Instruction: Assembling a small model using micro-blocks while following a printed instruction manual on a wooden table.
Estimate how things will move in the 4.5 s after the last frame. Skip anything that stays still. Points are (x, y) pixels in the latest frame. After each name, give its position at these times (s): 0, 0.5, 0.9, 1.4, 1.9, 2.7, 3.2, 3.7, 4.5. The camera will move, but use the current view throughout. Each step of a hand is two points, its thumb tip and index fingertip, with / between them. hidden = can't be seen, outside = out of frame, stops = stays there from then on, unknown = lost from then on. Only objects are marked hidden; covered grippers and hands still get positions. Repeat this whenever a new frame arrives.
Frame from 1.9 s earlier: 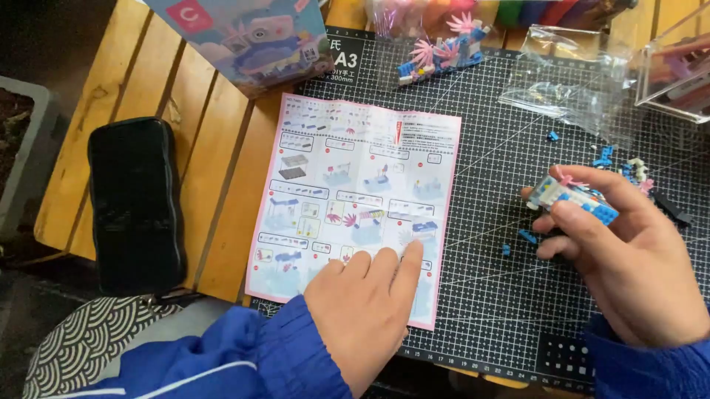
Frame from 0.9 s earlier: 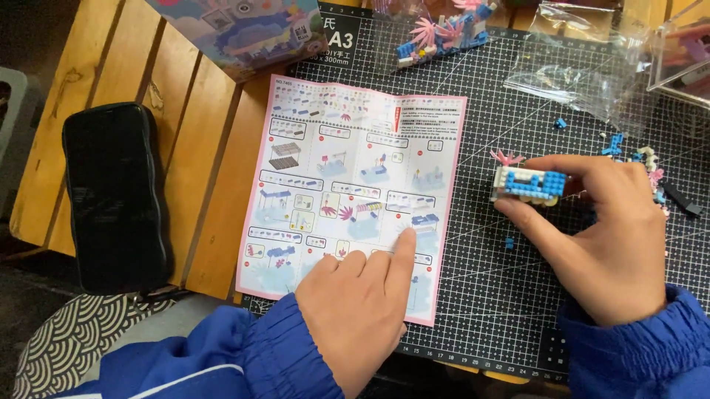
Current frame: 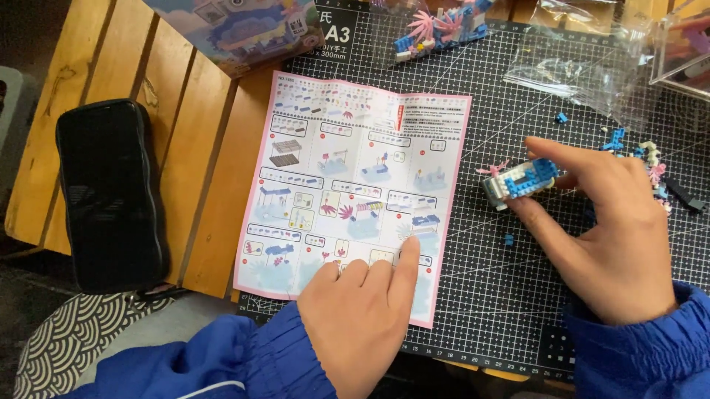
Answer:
blue and white micro-block model with pink frond: (520, 181) (516, 182) (516, 182) (516, 182) (516, 182) (516, 182) (504, 195) (500, 195) (499, 199)
left hand: (373, 268)/(412, 242) (389, 296)/(414, 239) (408, 317)/(410, 238) (396, 303)/(415, 234) (406, 316)/(413, 233) (480, 226)/(507, 144) (495, 228)/(525, 176) (494, 229)/(522, 182) (494, 230)/(523, 189)
right hand: (520, 205)/(534, 144) (561, 244)/(561, 216) (519, 265)/(532, 241) (519, 261)/(529, 236) (509, 251)/(528, 240) (540, 227)/(547, 222) (529, 235)/(537, 228) (527, 227)/(538, 217) (522, 227)/(531, 225)

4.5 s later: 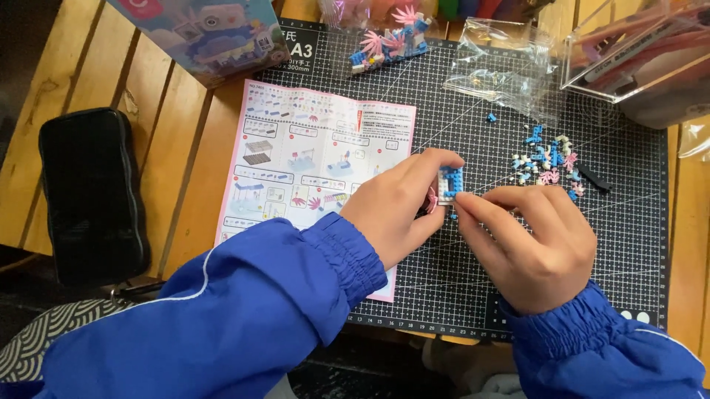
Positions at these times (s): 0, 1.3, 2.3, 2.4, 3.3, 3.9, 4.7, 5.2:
left hand: (439, 205)/(459, 168) (435, 209)/(456, 161) (448, 227)/(459, 173) (448, 218)/(459, 173) (448, 197)/(457, 174) (444, 195)/(456, 176) (359, 209)/(384, 172) (335, 304)/(340, 232)
right hand: (460, 199)/(464, 195) (464, 227)/(466, 209) (480, 207)/(489, 202) (480, 207)/(489, 202) (480, 200)/(489, 192) (481, 201)/(474, 195) (501, 203)/(495, 200) (482, 217)/(485, 209)

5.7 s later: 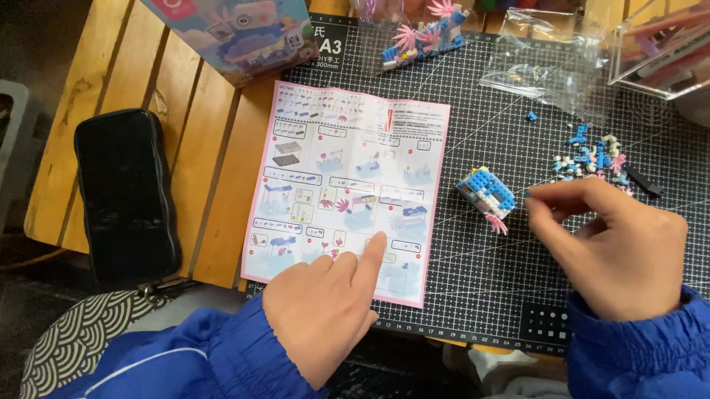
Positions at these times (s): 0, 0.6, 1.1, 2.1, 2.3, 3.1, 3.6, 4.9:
blue and white micro-block model with pink frond: (486, 194) (478, 214) (476, 233) (474, 240) stops
long thin blue brick: hidden (497, 249) (521, 235) (499, 228) (499, 229) hidden hidden hidden
left hand: (372, 314)/(381, 237) (448, 309)/(432, 229) (449, 316)/(432, 232) (465, 318)/(446, 223) (466, 318)/(448, 222) (464, 316)/(442, 224) (467, 297)/(442, 226) (471, 319)/(436, 229)
right hand: (537, 201)/(535, 197) (500, 261)/(487, 236) (516, 251)/(514, 225) (508, 236)/(494, 219) (513, 236)/(494, 219) (482, 234)/(475, 222) (476, 235)/(470, 226) (475, 237)/(470, 228)

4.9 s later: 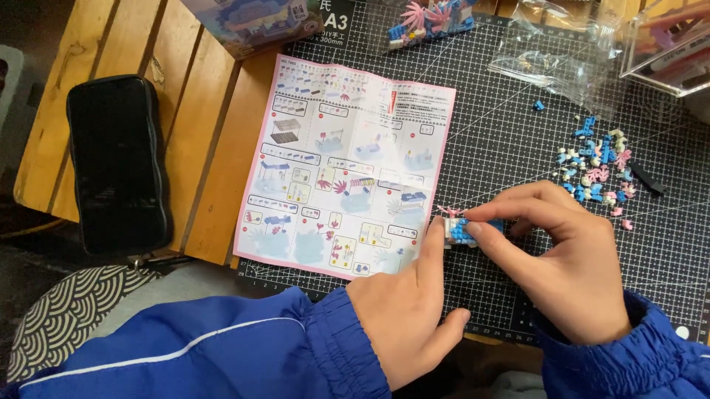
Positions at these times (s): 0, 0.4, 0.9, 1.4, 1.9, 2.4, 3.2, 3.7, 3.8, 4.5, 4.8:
blue and white micro-block model with pink frond: (470, 231) (471, 231) (470, 233) (474, 234) (475, 234) (475, 234) (478, 237) (479, 239) (479, 239) (489, 242) (489, 243)
left hand: (465, 308)/(435, 216) (468, 300)/(439, 216) (460, 255)/(451, 212) (459, 248)/(461, 219) (461, 247)/(460, 218) (465, 246)/(460, 215) (465, 246)/(463, 219) (468, 248)/(466, 220) (467, 248)/(465, 220) (471, 253)/(468, 221) (474, 254)/(469, 223)
right hand: (475, 226)/(470, 216) (473, 222)/(469, 215) (473, 227)/(469, 217) (483, 228)/(476, 222) (480, 228)/(477, 223) (477, 230)/(481, 220) (483, 232)/(477, 226) (482, 233)/(477, 232) (484, 233)/(479, 232) (504, 218)/(485, 222) (487, 229)/(480, 230)

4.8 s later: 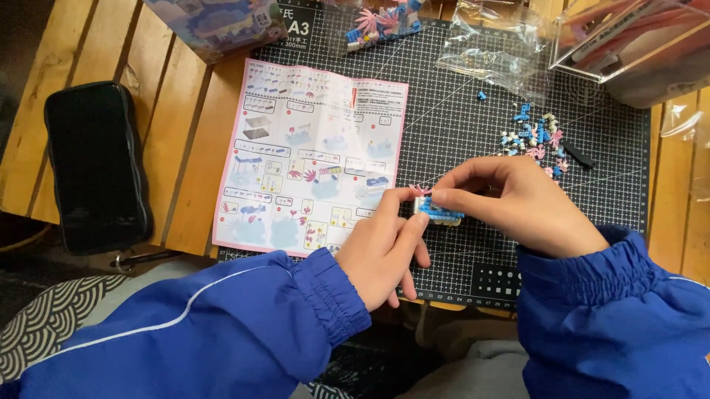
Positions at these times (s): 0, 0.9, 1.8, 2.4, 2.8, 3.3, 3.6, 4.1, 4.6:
blue and white micro-block model with pink frond: (439, 208) (439, 210) (452, 203) (429, 179) (418, 182) (412, 186) (423, 176) (451, 197) (450, 206)
left hand: (424, 216)/(423, 194) (428, 217)/(424, 194) (447, 218)/(453, 182) (437, 201)/(435, 147) (423, 195)/(425, 155) (422, 195)/(417, 161) (430, 181)/(429, 153) (440, 186)/(439, 166) (437, 190)/(430, 185)
right hand: (436, 195)/(432, 199) (431, 197)/(438, 200) (483, 198)/(475, 191) (453, 198)/(457, 193) (438, 200)/(436, 188) (432, 202)/(430, 191) (437, 202)/(440, 179) (465, 189)/(463, 184) (455, 190)/(456, 194)

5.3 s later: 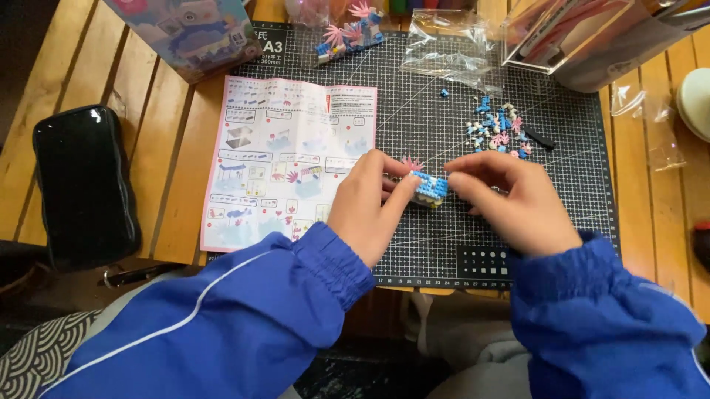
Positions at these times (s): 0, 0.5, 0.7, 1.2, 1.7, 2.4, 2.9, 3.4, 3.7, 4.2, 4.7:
blue and white micro-block model with pink frond: (427, 186) (429, 196) (429, 189) (419, 183) (419, 184) (422, 179) (427, 160) (426, 141) (424, 144) (414, 139) (404, 105)
left hand: (411, 177)/(405, 173) (409, 208)/(416, 189) (410, 239)/(415, 188) (405, 233)/(412, 173) (405, 228)/(410, 173) (411, 251)/(410, 172) (414, 281)/(376, 198) (421, 298)/(384, 202) (325, 216)/(303, 151) (268, 167)/(233, 108) (258, 161)/(223, 109)
right hand: (449, 179)/(448, 167) (429, 214)/(436, 183) (437, 206)/(437, 177) (429, 203)/(428, 171) (431, 202)/(428, 169) (431, 195)/(429, 166) (433, 181)/(437, 139) (431, 160)/(437, 122) (431, 165)/(435, 127) (421, 157)/(424, 122) (386, 125)/(406, 81)

